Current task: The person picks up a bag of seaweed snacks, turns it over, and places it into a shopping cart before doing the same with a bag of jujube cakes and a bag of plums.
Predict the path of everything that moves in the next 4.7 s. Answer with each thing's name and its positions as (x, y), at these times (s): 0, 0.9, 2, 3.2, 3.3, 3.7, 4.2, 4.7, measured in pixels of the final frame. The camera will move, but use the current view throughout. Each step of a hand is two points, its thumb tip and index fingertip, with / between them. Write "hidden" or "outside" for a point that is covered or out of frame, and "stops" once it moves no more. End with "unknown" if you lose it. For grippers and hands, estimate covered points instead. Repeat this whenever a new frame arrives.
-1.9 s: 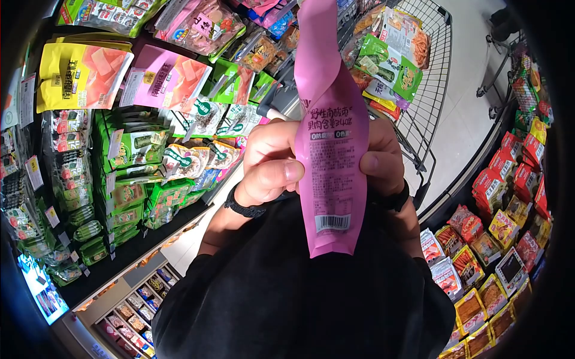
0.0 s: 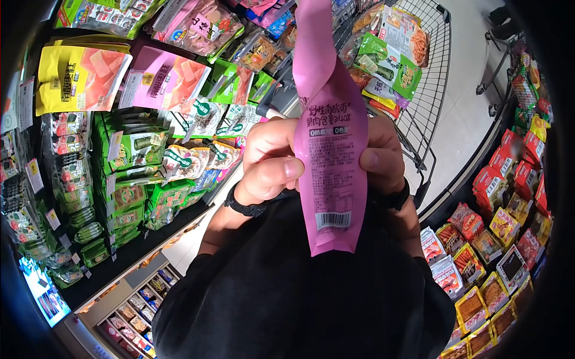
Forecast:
pink bag of jujube cakes: (331, 133) (325, 137) (329, 128) (326, 133) (327, 133) (324, 134) (325, 136) (284, 114)
right hand: (365, 155)/(335, 164) (360, 160)/(330, 168) (364, 152)/(334, 159) (362, 155)/(332, 164) (362, 155)/(332, 164) (361, 155)/(332, 165) (359, 156)/(332, 165) (381, 133)/(364, 143)

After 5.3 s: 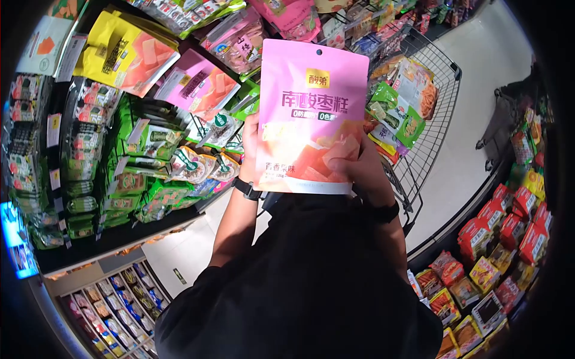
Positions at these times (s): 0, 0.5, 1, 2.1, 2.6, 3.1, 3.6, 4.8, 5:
pink bag of jujube cakes: (312, 118) (285, 126) (240, 138) (272, 191) stops
wire shopping cart: (409, 121) (409, 121) (409, 121) (386, 113) (383, 116) (398, 117) (395, 119) (317, 226) (302, 232)
left hand: (252, 113)/(279, 103) (265, 152)/(273, 149) (212, 132)/(216, 127) (271, 166)/(277, 143) (272, 172)/(277, 151) (87, 260)/(73, 254) outside (294, 322)/(289, 318) (300, 327)/(293, 322)
right hand: (332, 165)/(334, 131) (314, 151)/(309, 133) (268, 157)/(268, 139) (345, 184)/(372, 168) (331, 206)/(356, 200) (355, 225)/(361, 223) (344, 225)/(347, 221) (354, 321)/(354, 318) (356, 320)/(354, 316)

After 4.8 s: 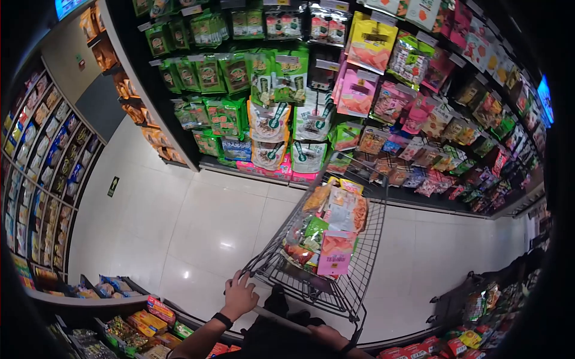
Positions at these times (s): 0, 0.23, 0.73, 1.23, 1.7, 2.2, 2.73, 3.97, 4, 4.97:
wire shopping cart: (323, 238) (316, 236) (315, 235) (333, 216) (345, 184) (343, 176) (374, 176) (445, 195) (445, 195) (468, 195)
left hand: (255, 295)/(253, 287) (252, 307)/(248, 297) (269, 309)/(258, 302) (305, 288)/(297, 290) (343, 266)/(329, 268) (337, 261)/(329, 267) (378, 255)/(369, 261) (451, 240)/(444, 247) (451, 240)/(445, 247) (478, 202)/(474, 210)
right hand: (310, 335)/(310, 332) (316, 333)/(316, 328) (337, 298)/(338, 292) (363, 249)/(359, 244) (387, 217)/(386, 215) (408, 196)/(407, 196) (428, 195)/(423, 190) (465, 204)/(462, 197) (465, 204)/(463, 197) (479, 204)/(479, 206)

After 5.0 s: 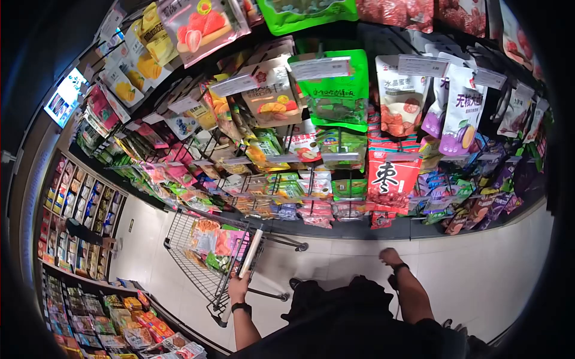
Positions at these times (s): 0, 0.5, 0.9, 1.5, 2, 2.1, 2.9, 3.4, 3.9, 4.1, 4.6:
wire shopping cart: (214, 256) (232, 259) (240, 256) (240, 258) (243, 258) (243, 260) (231, 267) stops
white bag of crystal jujubes: (402, 95) (402, 95) (402, 95) (401, 96) (403, 107) (404, 106) (299, 237) (290, 254) (296, 253) (295, 252) (300, 236)
left hand: (249, 272)/(242, 280) (284, 277)/(277, 278) (305, 292)/(301, 293) (320, 265)/(312, 252) (320, 258)/(311, 248) (319, 259)/(311, 249) (300, 262)/(299, 244) (290, 269)/(288, 253) (297, 264)/(295, 251) (295, 263)/(295, 252) (289, 259)/(287, 251)
right hand: (378, 256)/(379, 259) (381, 283)/(380, 284) (388, 257)/(386, 258) (407, 124)/(422, 105) (405, 111)/(413, 97) (409, 111)/(410, 101) (309, 240)/(304, 234) (300, 236)/(296, 240) (306, 235)/(300, 240) (307, 255)/(301, 244) (306, 246)/(302, 232)

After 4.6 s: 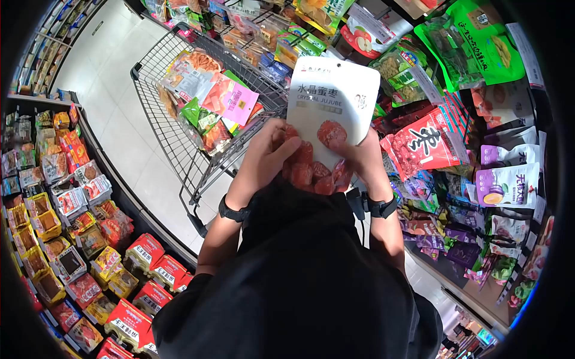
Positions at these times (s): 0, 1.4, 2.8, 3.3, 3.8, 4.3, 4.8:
white bag of crystal jujubes: (330, 124) (314, 105) (315, 106) (310, 108) (312, 107) (306, 110) (311, 104)
left hand: (296, 142)/(296, 130) (263, 165)/(293, 129) (266, 166)/(299, 133) (256, 153)/(295, 123) (260, 153)/(298, 124) (259, 157)/(294, 126) (284, 160)/(305, 122)
right hand: (331, 143)/(334, 120) (341, 138)/(339, 122) (343, 136)/(337, 126) (345, 136)/(341, 128) (349, 137)/(347, 125) (348, 140)/(347, 131) (336, 145)/(352, 110)

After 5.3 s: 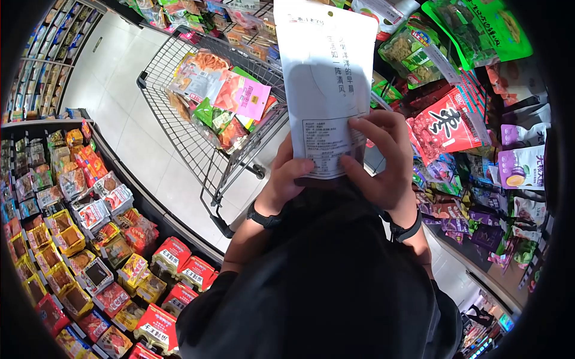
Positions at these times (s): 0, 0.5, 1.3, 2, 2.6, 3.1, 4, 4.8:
wire shopping cart: (211, 108) (211, 108) (211, 108) (211, 108) (211, 108) (211, 108) (211, 108) (217, 93)
white bag of crystal jujubes: (327, 92) (333, 94) (337, 96) (329, 98) (354, 87) (278, 92) (246, 119) (247, 113)
left hand: (306, 166)/(323, 120) (314, 180)/(325, 124) (316, 172)/(328, 120) (333, 177)/(325, 106) (326, 164)/(332, 130) (305, 133)/(292, 101) (259, 131)/(252, 126) (262, 137)/(259, 125)
right hand: (350, 157)/(357, 121) (343, 180)/(337, 152) (335, 174)/(336, 144) (340, 174)/(363, 119) (367, 137)/(374, 99) (322, 177)/(316, 144) (318, 168)/(315, 154) (347, 178)/(344, 167)

